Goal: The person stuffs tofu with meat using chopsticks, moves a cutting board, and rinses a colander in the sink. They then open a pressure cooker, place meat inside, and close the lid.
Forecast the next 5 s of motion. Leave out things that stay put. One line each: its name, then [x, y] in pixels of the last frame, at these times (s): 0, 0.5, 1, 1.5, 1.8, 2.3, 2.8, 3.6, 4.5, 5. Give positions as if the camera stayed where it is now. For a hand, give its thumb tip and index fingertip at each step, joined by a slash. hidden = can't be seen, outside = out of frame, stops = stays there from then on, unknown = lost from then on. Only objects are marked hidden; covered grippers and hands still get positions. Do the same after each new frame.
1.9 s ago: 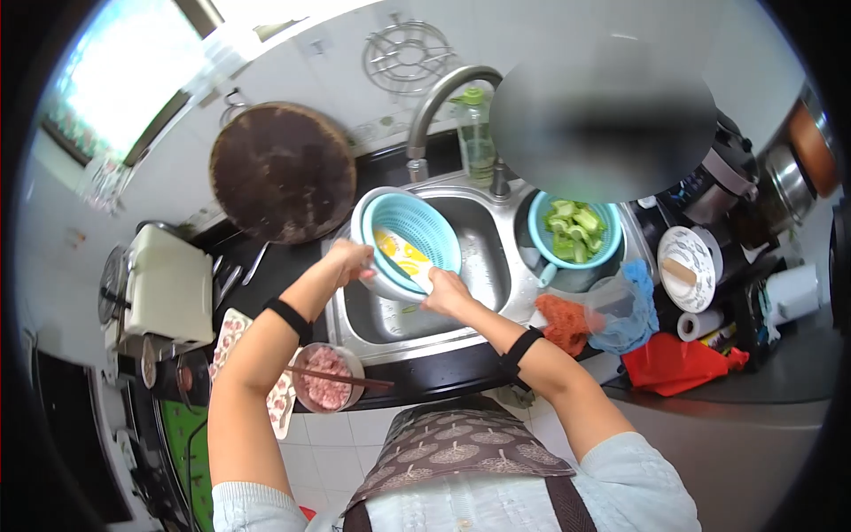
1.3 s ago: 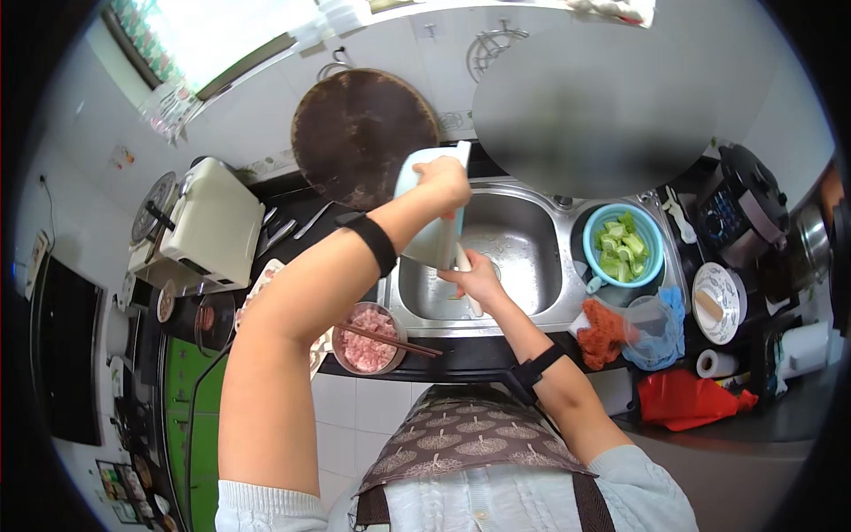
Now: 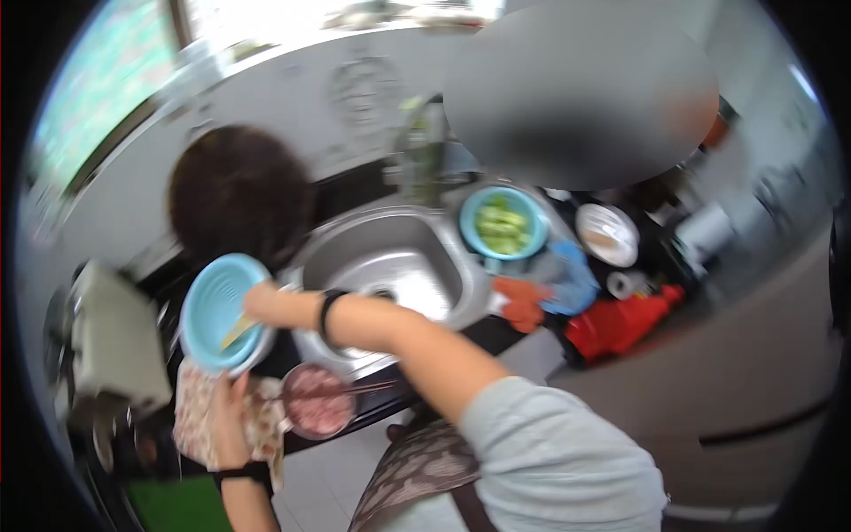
clear round plastic lid: [548, 274] [548, 274] [548, 274] [548, 274] [548, 274] [548, 274] [548, 274] [536, 269] [459, 234] [380, 280]
left hand: [225, 367]/[232, 362] [209, 369]/[215, 373] [318, 281]/[308, 272] [380, 212]/[386, 212] [391, 207]/[397, 206] [390, 226]/[387, 222] [405, 278]/[404, 285] [455, 317]/[443, 311] [458, 345]/[457, 344] [375, 385]/[378, 375]
right hand: [263, 315]/[261, 313] [283, 305]/[274, 277] [488, 199]/[476, 180] [381, 207]/[374, 205] [388, 201]/[390, 203] [382, 215]/[387, 217] [485, 183]/[480, 169] [515, 252]/[516, 245] [502, 239]/[506, 236] [416, 264]/[416, 261]

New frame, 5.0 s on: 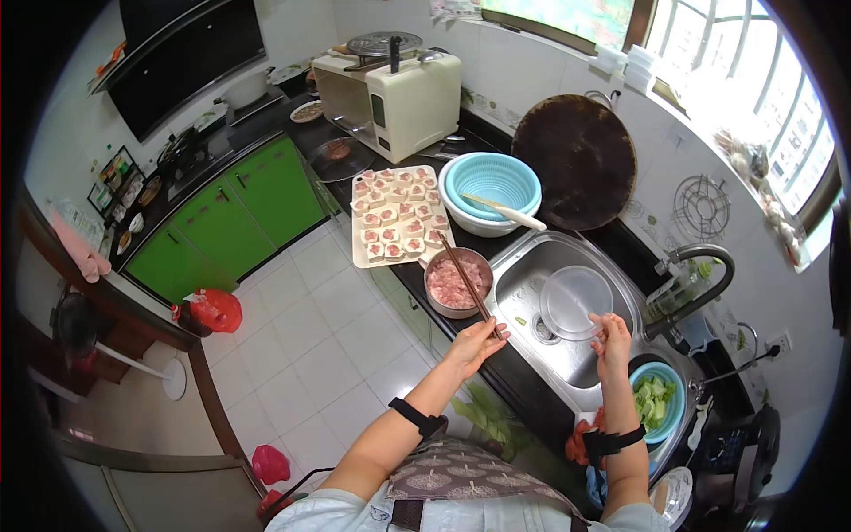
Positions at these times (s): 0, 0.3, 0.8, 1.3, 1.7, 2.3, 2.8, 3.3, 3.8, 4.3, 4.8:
clear round plastic lid: [576, 302] [554, 296] [459, 277] [452, 278] [456, 278] [461, 280] [459, 279] [458, 276] [465, 281] stops
pair of brown chopsticks: [469, 285] [466, 281] [452, 275] [452, 278] [442, 272] [451, 277] [455, 283] [461, 323] [457, 275] stops
left hand: [493, 320]/[500, 322] [491, 319]/[497, 318] [466, 324]/[470, 321] [466, 322]/[470, 320] [455, 320]/[461, 317] [458, 315]/[464, 315] [464, 314]/[470, 317] [461, 319]/[467, 320] [497, 382]/[494, 371] [554, 398]/[547, 388] [539, 403]/[526, 391]
right hand: [605, 318]/[607, 317] [587, 305]/[585, 303] [492, 277]/[495, 276] [488, 270]/[496, 257] [470, 271]/[493, 257] [471, 268]/[487, 257] [439, 281]/[438, 260] [444, 281]/[445, 262] [721, 395]/[724, 399] [768, 466]/[781, 442] [784, 454]/[793, 434]

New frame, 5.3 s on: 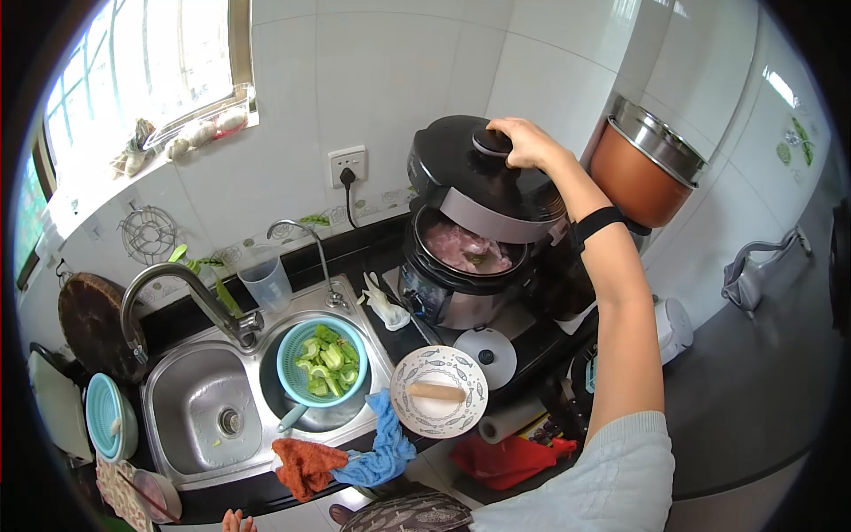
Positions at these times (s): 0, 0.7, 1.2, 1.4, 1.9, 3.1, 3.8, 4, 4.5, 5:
black pressure cooker lid: [488, 170] [479, 203] [483, 210] [479, 216] [463, 218] [491, 212] [497, 202] [496, 190] [492, 177] [499, 187]
left hand: [232, 514]/[230, 510] [234, 511]/[233, 507] [236, 508]/[235, 505] [237, 505]/[237, 503] [224, 490]/[215, 488] [357, 353]/[357, 344] [357, 395]/[359, 390] [371, 303]/[373, 299] [454, 239]/[462, 237] [464, 249]/[473, 247]
right hand: [515, 155]/[492, 131] [505, 184]/[482, 162] [509, 193]/[485, 171] [505, 199]/[483, 175] [497, 200]/[472, 178] [529, 194]/[503, 169] [534, 186]/[509, 150] [532, 171]/[509, 137] [530, 155]/[511, 128] [535, 163]/[517, 138]

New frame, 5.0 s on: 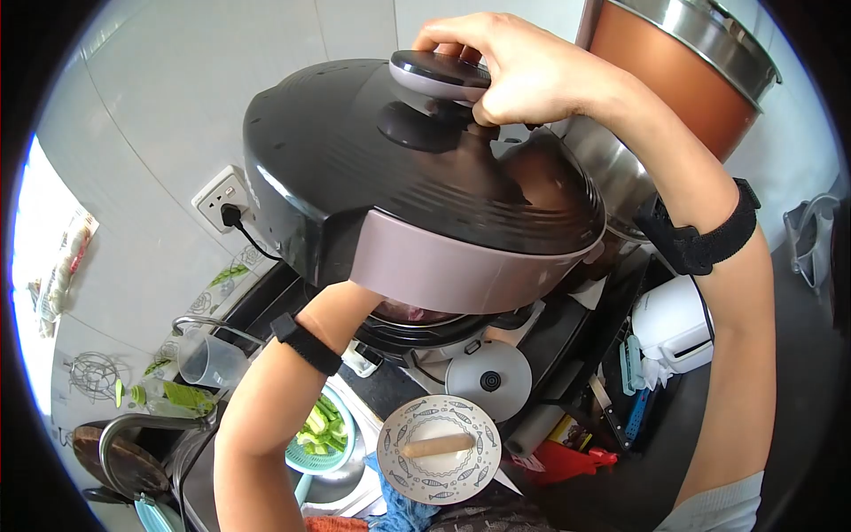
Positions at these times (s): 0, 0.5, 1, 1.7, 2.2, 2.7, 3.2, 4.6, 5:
black pressure cooker lid: [425, 173] [427, 172] [424, 178] [395, 201] [401, 241] [401, 247] [399, 250] [388, 283] [388, 283]
left hand: [414, 267]/[427, 257] [426, 265]/[439, 253] [439, 252]/[452, 239] [342, 312]/[330, 275] [260, 456]/[249, 438] [256, 499]/[249, 488] [257, 528]/[249, 518] [177, 489]/[188, 496] [187, 504]/[188, 509]
right hand: [488, 102]/[431, 61] [492, 101]/[436, 59] [484, 109]/[430, 70] [429, 150]/[381, 122] [426, 205]/[381, 189] [416, 214]/[380, 191] [421, 213]/[381, 197] [179, 506]/[180, 503] [178, 494]/[181, 492]

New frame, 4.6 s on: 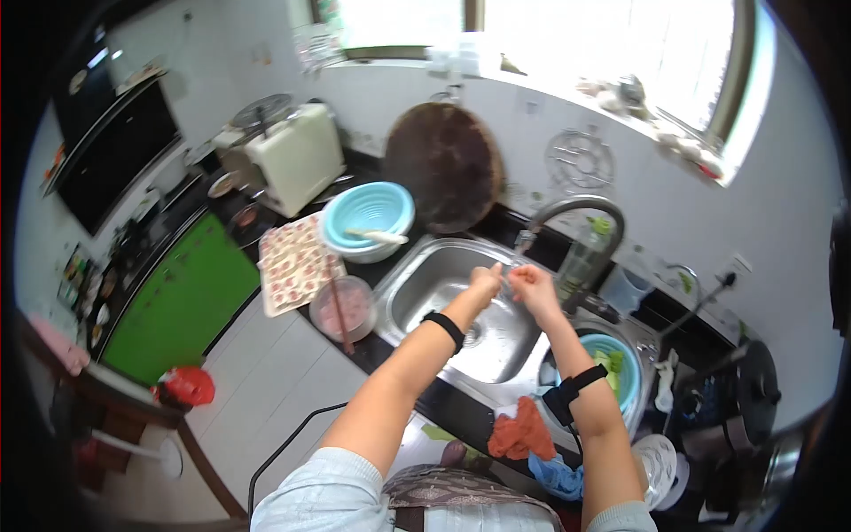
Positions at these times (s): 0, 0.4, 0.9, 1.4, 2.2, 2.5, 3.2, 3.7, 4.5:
orange cloth: [521, 432] [521, 432] [521, 432] [521, 432] [535, 438] [518, 432] [388, 481] hidden hidden
left hand: [502, 264]/[503, 279] [505, 281]/[500, 283] [490, 335]/[491, 333] [484, 358]/[484, 344] [518, 440]/[522, 434] [511, 436]/[519, 418] [264, 468]/[254, 453] [207, 422]/[199, 415] [160, 323]/[157, 318]
right hand: [514, 276]/[513, 276] [516, 270]/[518, 274] [617, 313]/[621, 307] [593, 334]/[605, 308] [528, 431]/[532, 420] [530, 430]/[535, 420] [292, 409]/[287, 402] [220, 345]/[217, 337] [193, 264]/[194, 261]

